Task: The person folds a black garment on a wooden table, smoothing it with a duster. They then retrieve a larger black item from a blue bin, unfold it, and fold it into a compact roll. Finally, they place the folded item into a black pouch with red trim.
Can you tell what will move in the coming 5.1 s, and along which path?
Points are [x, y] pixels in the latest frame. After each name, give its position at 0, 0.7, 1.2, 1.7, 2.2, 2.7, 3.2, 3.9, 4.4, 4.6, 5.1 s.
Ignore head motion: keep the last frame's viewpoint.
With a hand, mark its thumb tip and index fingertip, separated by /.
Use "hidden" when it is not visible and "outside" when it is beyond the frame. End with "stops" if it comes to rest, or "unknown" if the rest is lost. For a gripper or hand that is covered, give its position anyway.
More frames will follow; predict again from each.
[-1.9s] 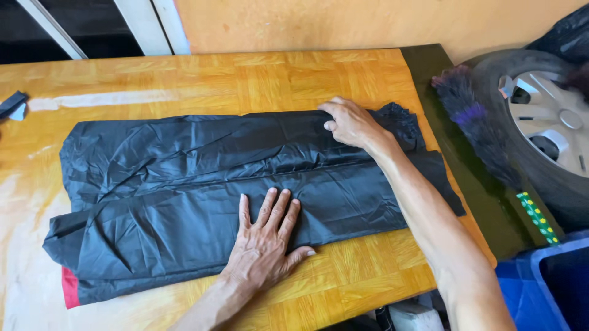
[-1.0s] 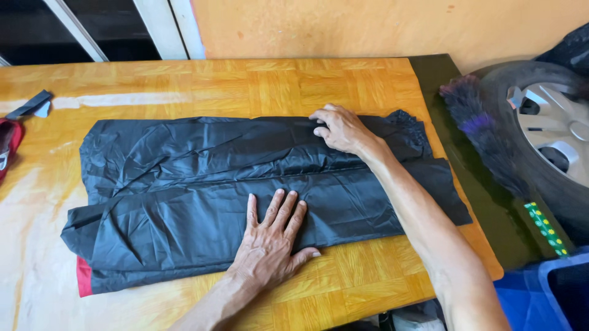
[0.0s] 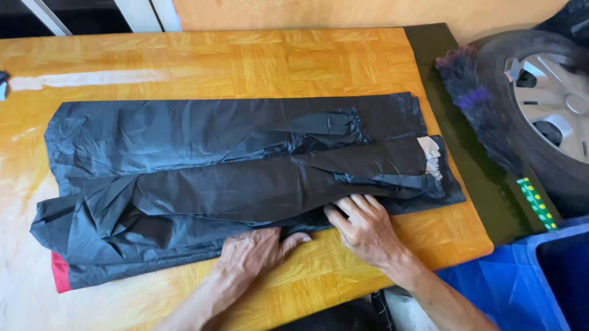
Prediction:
black garment with red trim: [248, 179] [252, 178] [251, 161] [248, 157] [250, 165] [251, 163] [248, 172] [253, 185] [271, 176] [255, 182] [254, 172]
black and purple feather duster: [488, 125] [488, 125] [488, 125] [488, 125] [457, 111] [392, 187] [465, 172] [303, 187] [459, 194] [460, 195] [431, 165]
left hand: [306, 238]/[277, 222] [298, 235]/[278, 218] [294, 213]/[279, 187] [289, 217]/[281, 173] [289, 217]/[259, 171] [284, 218]/[257, 173] [286, 227]/[238, 182] [274, 238]/[219, 201] [274, 166]/[247, 165] [276, 144]/[269, 122] [310, 198]/[309, 172]
right hand: [342, 212]/[330, 208] [291, 204]/[297, 160] [291, 208]/[298, 161] [459, 148]/[471, 134] [466, 168]/[470, 136] [418, 250]/[411, 207] [476, 239]/[480, 210] [360, 233]/[327, 201] [472, 256]/[467, 224] [475, 260]/[468, 226] [447, 234]/[447, 196]

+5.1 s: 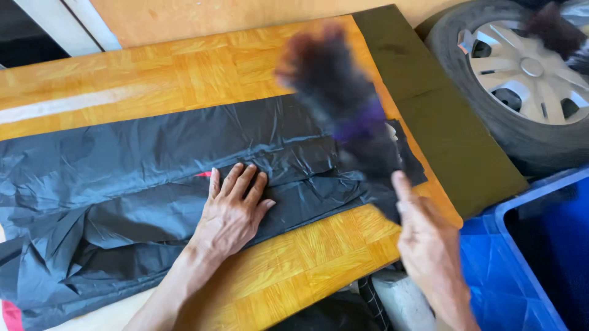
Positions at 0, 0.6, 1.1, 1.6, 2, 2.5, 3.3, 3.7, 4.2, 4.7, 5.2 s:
black garment with red trim: [207, 184] [202, 177] [199, 185] [198, 184] [201, 186] [202, 183] [192, 190] [194, 188] [204, 180] [205, 177] [199, 180]
black and purple feather duster: [373, 152] [458, 161] [162, 163] [224, 147] [433, 124] [337, 71] [303, 152] [455, 147] [357, 123] [436, 129] [429, 103]
left hand: [270, 200]/[264, 175] [275, 212]/[262, 175] [276, 223]/[258, 178] [279, 221]/[258, 177] [265, 200]/[255, 176] [246, 199]/[233, 165] [241, 192]/[253, 196] [234, 193]/[245, 191] [299, 234]/[278, 171] [300, 232]/[280, 175] [270, 248]/[229, 175]
right hand: [406, 216]/[399, 179] [474, 214]/[477, 181] [238, 162]/[203, 156] [294, 153]/[257, 143] [461, 162]/[455, 142] [382, 98]/[377, 90] [332, 138]/[323, 145] [498, 139]/[489, 135] [414, 178]/[390, 133] [455, 171]/[449, 138] [404, 135]/[399, 109]

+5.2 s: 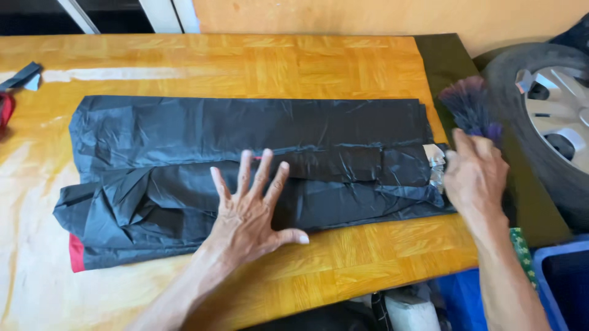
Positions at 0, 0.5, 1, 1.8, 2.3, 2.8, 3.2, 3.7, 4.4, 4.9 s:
black garment with red trim: [258, 165] [267, 169] [259, 165] [254, 194] [248, 185] [246, 180] [240, 183] [239, 185] [236, 173] [236, 173]
black and purple feather duster: [488, 133] [486, 162] stops
left hand: [310, 242]/[286, 166] [304, 244]/[288, 182] [302, 245]/[286, 179] [302, 242]/[299, 214] [288, 213]/[287, 205] [278, 193]/[287, 181] [290, 205]/[291, 199] [296, 235]/[258, 197] [227, 212]/[239, 190] [227, 211]/[234, 184]
right hand: [453, 160]/[453, 134] [285, 113]/[281, 94] [297, 122]/[290, 115] [309, 203]/[311, 211] [303, 217]/[298, 198] [289, 234]/[290, 216] [292, 204]/[290, 206] [301, 199]/[298, 194] [361, 165]/[361, 160] [321, 216]/[323, 188]

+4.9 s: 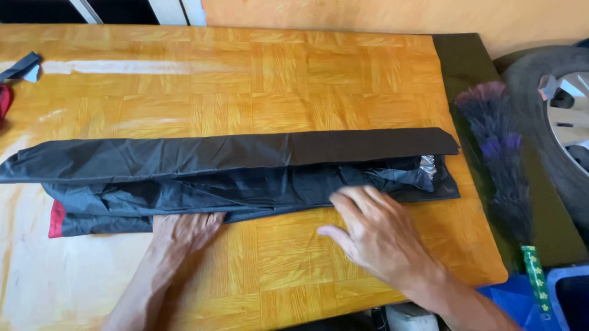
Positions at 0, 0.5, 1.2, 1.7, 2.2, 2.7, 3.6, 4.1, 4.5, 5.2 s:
black garment with red trim: [239, 175] [239, 176] [239, 175] [236, 182] [239, 185] [237, 181] [235, 181] [242, 179] [245, 180] [266, 175]
left hand: [228, 214]/[237, 186] [230, 210]/[231, 179] [228, 208]/[222, 175] [204, 209]/[177, 210] [227, 187]/[213, 149] [229, 191]/[211, 149] [235, 208]/[213, 151] [239, 226]/[217, 154] [240, 220]/[223, 158] [268, 181]/[284, 167]
right hand: [326, 226]/[330, 196] [264, 182]/[257, 174] [230, 199]/[246, 158] [234, 232]/[231, 170] [232, 235]/[237, 169] [236, 189]/[247, 167] [304, 210]/[316, 154] [363, 222]/[364, 183] [411, 212]/[390, 190] [355, 227]/[361, 198]

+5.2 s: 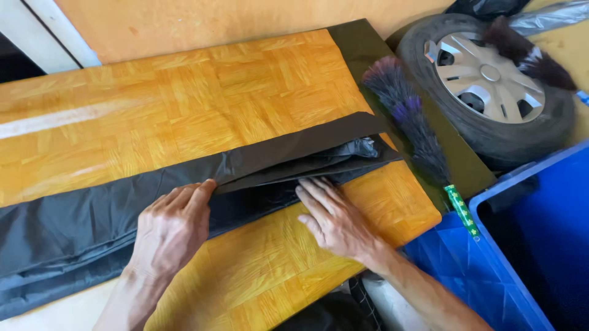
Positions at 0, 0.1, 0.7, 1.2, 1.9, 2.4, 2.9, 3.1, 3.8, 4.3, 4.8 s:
black garment with red trim: [198, 198] [195, 193] [194, 199] [200, 193] [193, 194] [196, 196] [195, 195] [196, 197] [183, 201] stops
left hand: [201, 203]/[213, 184] [199, 202]/[213, 190] [346, 125]/[347, 121] [356, 157]/[351, 135] [316, 167]/[319, 156] [323, 173]/[325, 168] [321, 184]/[324, 173] [317, 185]/[322, 175] [288, 168]/[281, 140] [243, 201]/[222, 161] [243, 207]/[219, 161]
right hand: [300, 220]/[299, 191] [307, 202]/[316, 200] [315, 187]/[315, 167] [315, 187]/[316, 168] [328, 205]/[329, 187] [313, 192]/[316, 173] [360, 182]/[376, 164] [349, 153]/[359, 128] [303, 155]/[317, 123] [298, 155]/[317, 124] [224, 183]/[235, 143]

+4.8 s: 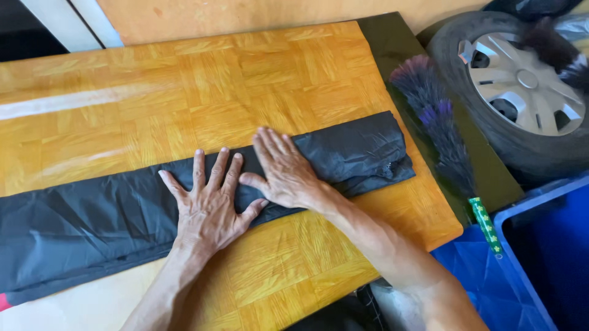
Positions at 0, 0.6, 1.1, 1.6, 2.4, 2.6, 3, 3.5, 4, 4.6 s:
black garment with red trim: [198, 198] [195, 199] [198, 201] [203, 201] [210, 199] [206, 200] [202, 203] [209, 201] [206, 203] [199, 203]
left hand: [262, 205]/[239, 156] [253, 198]/[219, 156] [209, 206]/[182, 172] [176, 202]/[153, 169] [156, 213]/[103, 180] [128, 207]/[97, 181] [103, 221]/[33, 199] [86, 228]/[29, 215] [89, 214]/[46, 188] [61, 218]/[19, 196]
right hand: [242, 179]/[256, 138] [323, 140]/[353, 114] [273, 158]/[285, 127] [185, 207]/[172, 169] [151, 215]/[157, 170] [128, 213]/[122, 181] [122, 239]/[114, 183] [88, 232]/[71, 203] [88, 254]/[60, 205] [76, 291]/[52, 208]

